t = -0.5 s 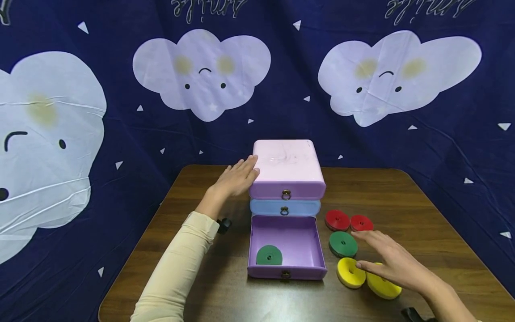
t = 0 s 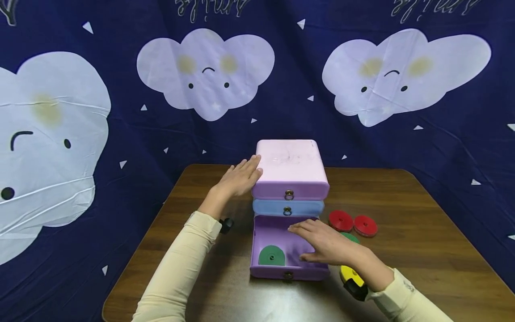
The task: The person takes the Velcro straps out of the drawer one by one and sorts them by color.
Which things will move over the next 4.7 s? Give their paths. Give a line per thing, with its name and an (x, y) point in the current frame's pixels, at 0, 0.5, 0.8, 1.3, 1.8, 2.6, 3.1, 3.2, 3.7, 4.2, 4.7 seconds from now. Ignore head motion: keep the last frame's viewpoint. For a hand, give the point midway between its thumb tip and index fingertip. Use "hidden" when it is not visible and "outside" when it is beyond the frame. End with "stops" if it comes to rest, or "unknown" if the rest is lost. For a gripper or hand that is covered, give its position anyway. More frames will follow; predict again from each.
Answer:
green Velcro strap roll: (272, 258) (272, 258) (272, 258) (271, 257) (272, 256) (297, 234) (333, 232) (341, 232) (372, 240) (378, 248) (375, 248)
right hand: (296, 246) (281, 249) (278, 253) (273, 256) (271, 258) (297, 237) (333, 233) (341, 233) (371, 240) (378, 247) (376, 248)

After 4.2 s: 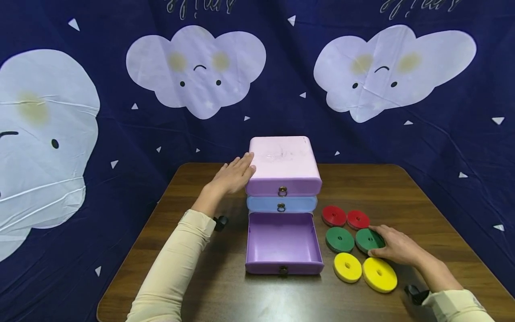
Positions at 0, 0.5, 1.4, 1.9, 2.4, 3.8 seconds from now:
right hand: (370, 241) (368, 241) (333, 243) (289, 284) (279, 281) unknown

